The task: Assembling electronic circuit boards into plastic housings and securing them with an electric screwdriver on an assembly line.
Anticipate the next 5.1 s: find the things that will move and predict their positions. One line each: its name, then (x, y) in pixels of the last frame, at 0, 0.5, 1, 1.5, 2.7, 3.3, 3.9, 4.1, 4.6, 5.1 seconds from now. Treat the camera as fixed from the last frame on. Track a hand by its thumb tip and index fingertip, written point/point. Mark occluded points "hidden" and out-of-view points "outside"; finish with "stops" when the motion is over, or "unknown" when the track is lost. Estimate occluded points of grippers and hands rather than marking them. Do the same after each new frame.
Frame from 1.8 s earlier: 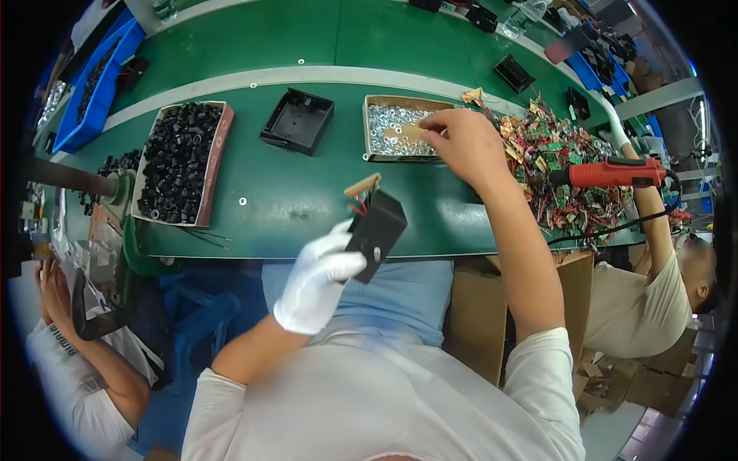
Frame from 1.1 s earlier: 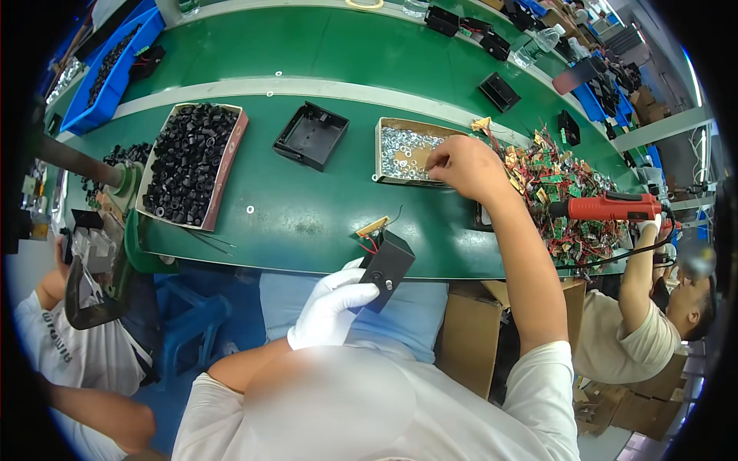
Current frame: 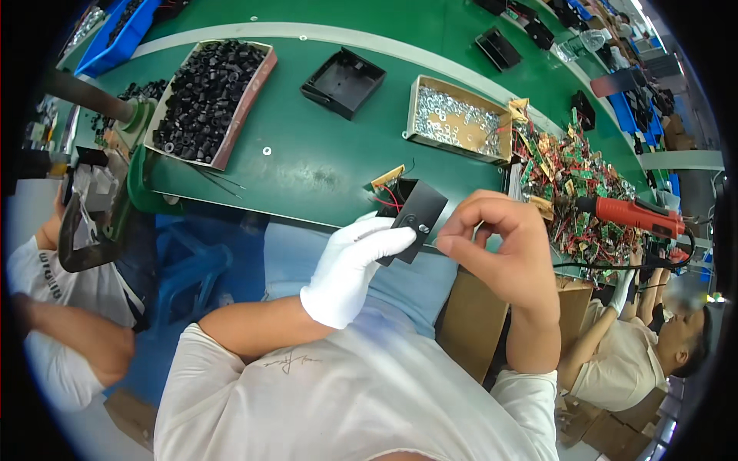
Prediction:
black plastic housing with wired board: (413, 219) (414, 226) (411, 221) (402, 222) (410, 218) (424, 222) (441, 225) (442, 227) (448, 231) (444, 211)
red electric screwdriver: (632, 214) (632, 214) (632, 214) (632, 214) (632, 214) (632, 214) (632, 214) (632, 214) (631, 206) (593, 318)
small silver washer: (436, 242) (432, 233) (429, 233) (428, 230) (423, 226) (429, 225) hidden hidden hidden hidden
small silver nut: hidden hidden hidden hidden hidden hidden (448, 237) (448, 236) (432, 234) (446, 221)
left hand: (401, 238)/(414, 231) (412, 243)/(423, 249) (411, 242)/(422, 242) (406, 240)/(418, 236) (400, 233)/(418, 227) (403, 229)/(421, 225) (427, 241)/(438, 241) (426, 243)/(436, 242) (407, 239)/(425, 234) (419, 226)/(437, 225)
right hand: (444, 244)/(450, 238) (443, 246)/(449, 235) (441, 245)/(439, 232) (440, 240)/(441, 229) (472, 143)/(473, 127) (476, 129)/(477, 125) (455, 242)/(467, 231) (461, 235)/(471, 227) (632, 207)/(635, 202) (638, 342)/(644, 310)

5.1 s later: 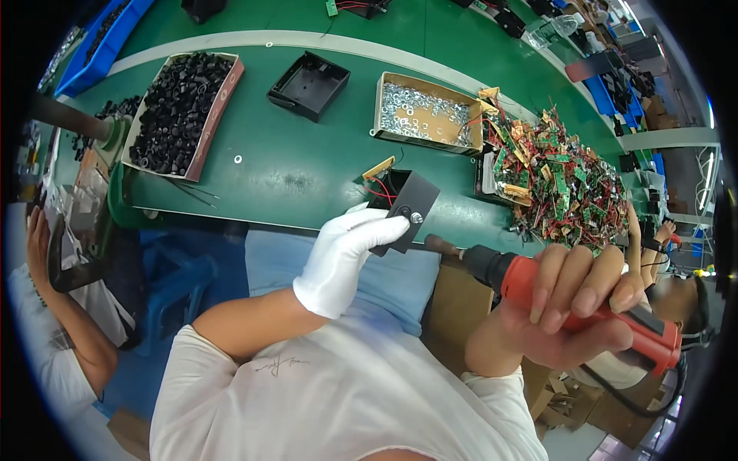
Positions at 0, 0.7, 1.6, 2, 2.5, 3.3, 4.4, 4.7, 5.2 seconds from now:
black plastic housing with wired board: (405, 209) (405, 215) outside (153, 17) stops
black plastic housing: (203, 8) (203, 8) (203, 8) (203, 8) (131, 8) (436, 219) (404, 227) (389, 217) (408, 233)
red electric screwdriver: (577, 304) (539, 304) (581, 197) (612, 176) stops
left hand: (390, 225)/(408, 223) (409, 235)/(415, 242) (372, 18)/(358, 11) outside (168, 21)/(161, 15) (436, 241)/(465, 215) (386, 241)/(405, 189) (398, 267)/(406, 196) (387, 231)/(415, 199)
right hand: (622, 327)/(626, 293) (546, 381)/(534, 328) (544, 195)/(544, 185) (517, 233)/(527, 209) (505, 260)/(517, 248) (452, 240)/(480, 189) (411, 277)/(435, 259) (423, 294)/(444, 279) (559, 188)/(563, 175)

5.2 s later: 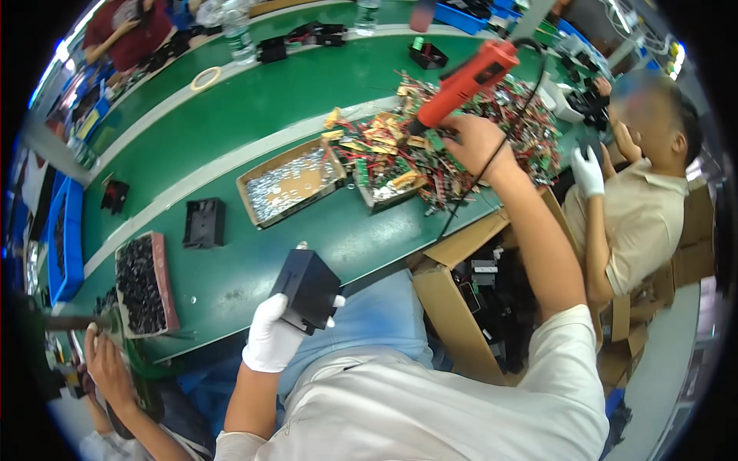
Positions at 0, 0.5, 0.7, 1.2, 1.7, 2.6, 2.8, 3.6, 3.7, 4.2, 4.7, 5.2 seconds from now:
black plastic housing: (306, 289) (283, 292) (285, 290) (288, 290) (292, 291) (311, 299) (312, 296) (311, 294) (311, 291) (311, 286) (303, 282) (298, 285)
green circuit board with red wires: hidden hidden hidden hidden hidden (331, 288) (326, 285) (335, 256) (316, 274) (332, 260) (288, 252) (264, 276)
left hand: (279, 301)/(310, 256) (286, 296)/(308, 274) (284, 294)/(305, 271) (294, 298)/(305, 267) (320, 316)/(285, 251) (326, 312)/(295, 255) (329, 314)/(298, 259) (326, 314)/(293, 253) (325, 315)/(294, 254) (327, 310)/(296, 249) (334, 314)/(264, 261) (311, 318)/(307, 293)
right hand: (452, 138)/(450, 124) (520, 106)/(513, 107) (525, 95)/(519, 94) (538, 92)/(532, 91) (560, 106)/(555, 92) (345, 297)/(342, 295) (339, 295)/(338, 290) (340, 288)/(337, 283) (338, 288)/(335, 284) (342, 284)/(336, 277) (349, 322)/(343, 311) (336, 316)/(334, 316)

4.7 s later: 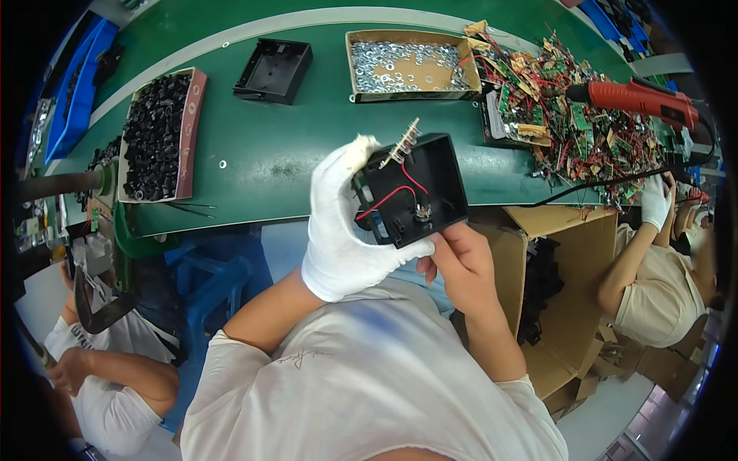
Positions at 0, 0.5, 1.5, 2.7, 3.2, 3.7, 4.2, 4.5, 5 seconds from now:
black plastic housing: (413, 190) (388, 189) (359, 184) (401, 161) (410, 145) (409, 149) (393, 138) (389, 137) (402, 138)
green circuit board with red wires: (401, 143) (347, 160) hidden (369, 143) (363, 134) (361, 135) (351, 132) stops
small silver washer: hidden hidden hidden (520, 132) (424, 163) (425, 168) (402, 147) (400, 143) hidden
left hand: (418, 240)/(369, 141) (384, 233)/(398, 203) (342, 208)/(365, 176) (383, 179)/(402, 165) (402, 168)/(411, 159) (412, 181)/(410, 169) (381, 162)/(397, 149) (378, 157)/(393, 147) (400, 162)/(406, 154)
right hand: (420, 252)/(417, 236) (405, 239)/(403, 238) (510, 128)/(509, 129) (529, 135)/(525, 128) (440, 167)/(446, 147) (441, 171)/(453, 159) (418, 83)/(423, 80) (424, 77)/(426, 75) (435, 155)/(442, 150)

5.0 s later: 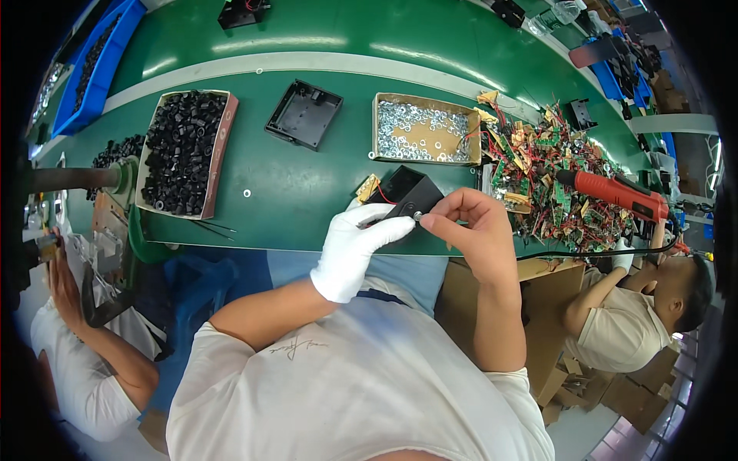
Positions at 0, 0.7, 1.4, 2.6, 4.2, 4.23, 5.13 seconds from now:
black plastic housing: (407, 199) (407, 202) (404, 204) (412, 208) (136, 62) stops
black plastic housing: (580, 113) (580, 113) (580, 113) (580, 113) (536, 247) (528, 256) (484, 257)
red electric screwdriver: (613, 192) (612, 267) (545, 313) (562, 364) (620, 184) stops
green circuit board with red wires: (368, 188) (378, 192) (355, 195) (370, 194) (126, 52) stops
left hand: (403, 222)/(408, 212) (389, 217)/(405, 209) (407, 219)/(414, 220) (408, 235)/(411, 206) (469, 158)/(505, 138) (460, 176)/(496, 151) (428, 249)/(422, 172)
right hand: (432, 219)/(438, 215) (629, 247)/(641, 236) (546, 346)/(561, 316) (546, 427)/(598, 391) (467, 250)/(500, 205) (459, 250)/(488, 202) (409, 277)/(451, 245)

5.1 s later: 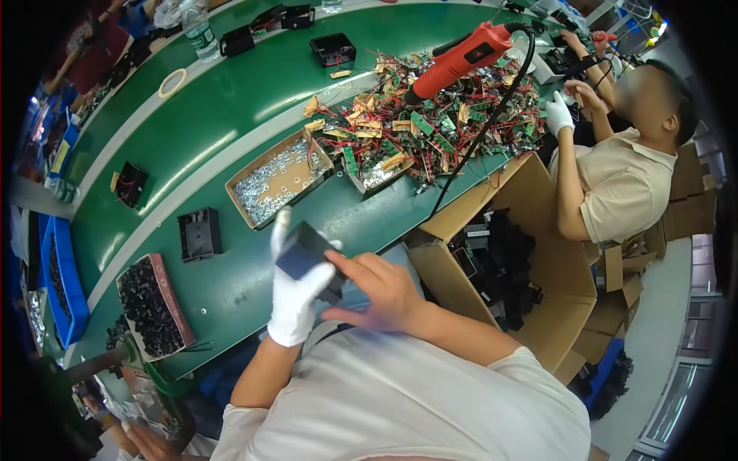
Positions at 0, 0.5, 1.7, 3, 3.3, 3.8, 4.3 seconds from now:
black plastic housing: (310, 260) (317, 261) (316, 262) (279, 264) (289, 264) (290, 267) (271, 259)
green circuit board with red wires: hidden hidden hidden (295, 149) (300, 159) (308, 176) (317, 195)
left hand: (327, 269)/(290, 214) (314, 267)/(315, 232) (347, 291)/(305, 236) (304, 280)/(253, 224) (308, 266)/(269, 216) (319, 281)/(278, 228) (338, 285)/(278, 255)
right hand: (339, 298)/(343, 252) (460, 146)/(458, 135) (382, 159)/(379, 144) (327, 153)/(305, 150) (324, 247)/(309, 251) (326, 254)/(316, 243) (343, 277)/(336, 277)

